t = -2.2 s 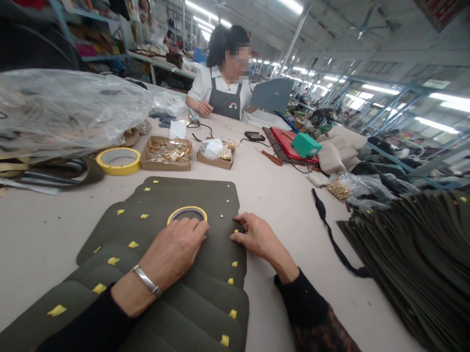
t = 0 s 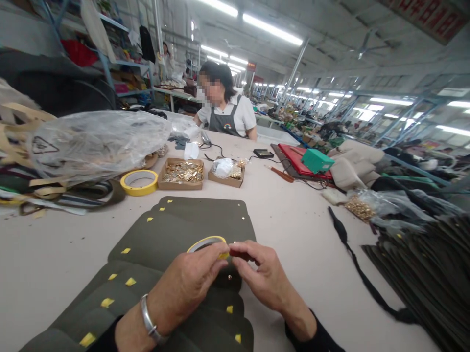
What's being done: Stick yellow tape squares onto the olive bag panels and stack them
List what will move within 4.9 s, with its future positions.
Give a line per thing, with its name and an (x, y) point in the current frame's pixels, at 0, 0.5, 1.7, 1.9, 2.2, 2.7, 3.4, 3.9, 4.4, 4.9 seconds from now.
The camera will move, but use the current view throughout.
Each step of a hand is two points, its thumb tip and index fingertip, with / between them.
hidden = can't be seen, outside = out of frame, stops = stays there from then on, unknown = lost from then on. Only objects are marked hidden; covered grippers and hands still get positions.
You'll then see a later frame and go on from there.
thin yellow tape roll: (208, 249) (204, 250) (195, 252) (193, 252) (192, 256) (194, 254) (203, 252) (203, 255) (202, 253) (198, 254)
fanned olive bag panels: (176, 274) (176, 274) (176, 274) (176, 274) (176, 274) (152, 299) (162, 291) stops
yellow tape square: hidden (224, 260) (229, 279) (229, 278) (228, 281) (228, 287) (226, 297) stops
left hand: (222, 261)/(231, 253) (222, 266)/(230, 253) (209, 272)/(212, 276) (208, 271)/(212, 276) (204, 274)/(211, 277) (208, 270)/(214, 274) (215, 268)/(221, 270) (220, 270)/(221, 280) (212, 276)/(220, 279) (208, 276)/(217, 281)
right hand: (238, 260)/(228, 254) (234, 264)/(227, 269) (235, 276)/(232, 284) (236, 274)/(232, 261) (233, 280)/(233, 289) (235, 289)/(235, 304) (232, 267)/(226, 272) (241, 255)/(244, 260) (241, 257)/(239, 264) (243, 263)/(238, 267)

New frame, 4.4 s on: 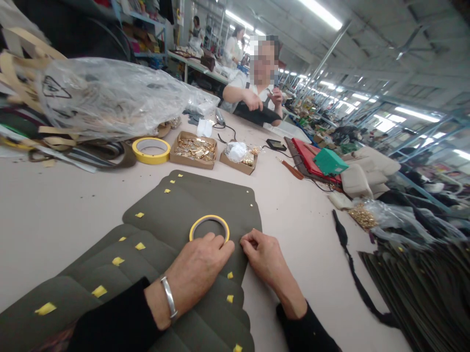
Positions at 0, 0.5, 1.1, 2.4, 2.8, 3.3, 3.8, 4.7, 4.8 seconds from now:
thin yellow tape roll: (209, 231) (205, 231) (209, 231) (240, 219) (225, 218) (223, 217) (214, 210) (229, 219) (230, 219)
fanned olive bag panels: (169, 260) (169, 260) (174, 255) (192, 232) (192, 232) (192, 232) (190, 231) (192, 237) (192, 237)
yellow tape square: (241, 242) hidden hidden hidden (235, 273) stops
left hand: (217, 254)/(224, 258) (213, 253)/(221, 259) (220, 248)/(223, 257) (248, 233)/(251, 243) (229, 235)/(236, 243) (229, 232)/(234, 240) (228, 222)/(228, 229) (238, 234)/(249, 220) (239, 233)/(246, 228)
right hand: (246, 241)/(243, 247) (248, 247)/(242, 250) (247, 256)/(243, 268) (261, 227)/(259, 232) (259, 231)/(257, 235) (262, 228)/(259, 222) (258, 230)/(254, 237) (252, 235)/(246, 238) (252, 235)/(247, 239)

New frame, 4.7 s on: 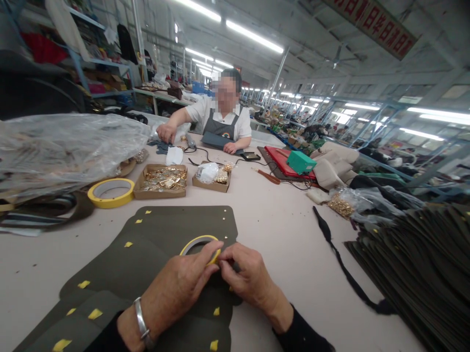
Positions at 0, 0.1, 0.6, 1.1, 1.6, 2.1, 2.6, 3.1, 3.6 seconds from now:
thin yellow tape roll: (201, 250) (202, 250) (205, 247) (196, 251) (194, 250) (189, 248) (200, 250) (205, 249) (197, 248)
yellow tape square: hidden (217, 257) (227, 253) (235, 250) (233, 258) (231, 266) (227, 278) stops
yellow tape square: hidden hidden hidden hidden hidden hidden hidden (220, 254) (231, 241)
left hand: (213, 265)/(222, 245) (213, 263)/(221, 255) (219, 257)/(224, 262) (208, 266)/(215, 271) (207, 265)/(213, 270) (205, 260)/(208, 266) (214, 260)/(227, 242) (215, 260)/(222, 256) (211, 258)/(216, 264)
right hand: (226, 262)/(221, 267) (227, 262)/(222, 268) (227, 256)/(227, 262) (238, 248)/(241, 255) (237, 248)/(235, 240) (235, 250)/(232, 257) (232, 254)/(223, 251) (229, 258)/(223, 263) (231, 238)/(231, 243)

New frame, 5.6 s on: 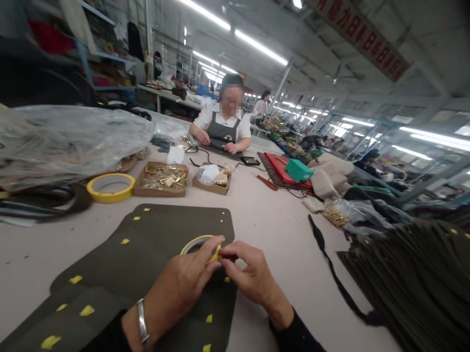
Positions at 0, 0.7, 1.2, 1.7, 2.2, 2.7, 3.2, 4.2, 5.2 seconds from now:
thin yellow tape roll: (201, 250) (199, 246) (199, 244) (196, 246) (196, 246) (195, 247) (204, 240) hidden (197, 235)
yellow tape square: hidden hidden (232, 251) (226, 272) hidden hidden hidden hidden hidden
yellow tape square: hidden hidden hidden hidden hidden hidden hidden (231, 245) (227, 254)

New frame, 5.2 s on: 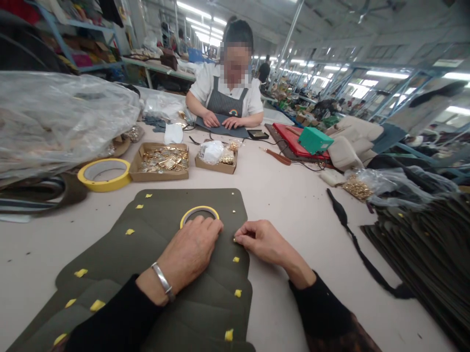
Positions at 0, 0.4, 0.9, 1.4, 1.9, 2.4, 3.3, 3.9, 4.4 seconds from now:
fanned olive bag panels: (158, 272) (158, 272) (158, 272) (159, 262) (156, 266) stops
yellow tape square: (235, 239) (234, 243) (233, 248) (231, 253) (231, 253) (231, 253) (231, 253) (231, 253) hidden
yellow tape square: hidden hidden hidden hidden hidden (226, 226) (232, 223) (230, 231) (229, 241)
left hand: (214, 235)/(218, 238) (215, 236)/(218, 239) (217, 234)/(218, 239) (218, 229)/(229, 219) (222, 233)/(229, 212) (222, 229)/(221, 237) (207, 235)/(214, 238) (210, 233)/(211, 240) (215, 229)/(227, 209)
right hand: (240, 239)/(237, 243) (237, 239)/(233, 241) (237, 242)/(235, 248) (238, 240)/(233, 245) (234, 230)/(227, 234) (233, 225)/(231, 229) (239, 221)/(235, 221) (237, 220)/(235, 227) (236, 220)/(229, 220)

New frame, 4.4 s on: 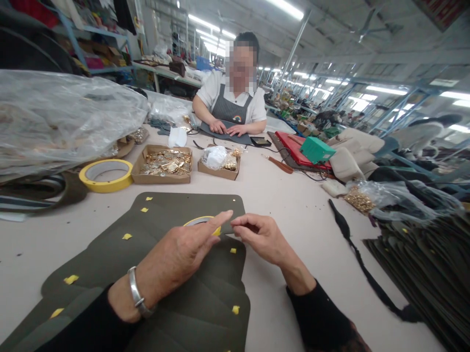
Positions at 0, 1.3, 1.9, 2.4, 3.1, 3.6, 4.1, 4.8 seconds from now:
thin yellow tape roll: (202, 228) (198, 222) (198, 223) (202, 219) (202, 220) (203, 224) (191, 218) (189, 221)
yellow tape square: hidden (239, 222) hidden hidden hidden (237, 240) stops
yellow tape square: hidden hidden hidden hidden hidden (218, 228) (242, 211) (237, 214)
left hand: (216, 237)/(229, 217) (211, 235)/(215, 239) (212, 237)/(215, 241) (216, 234)/(217, 238) (217, 233)/(225, 207) (215, 232)/(220, 228) (210, 228)/(211, 232) (204, 232)/(208, 237)
right hand: (238, 229)/(230, 228) (243, 220)/(242, 225) (240, 220)/(240, 214) (240, 222)/(236, 226) (230, 229)/(222, 223) (230, 231)/(223, 237) (243, 212)/(243, 215) (240, 213)/(238, 217)

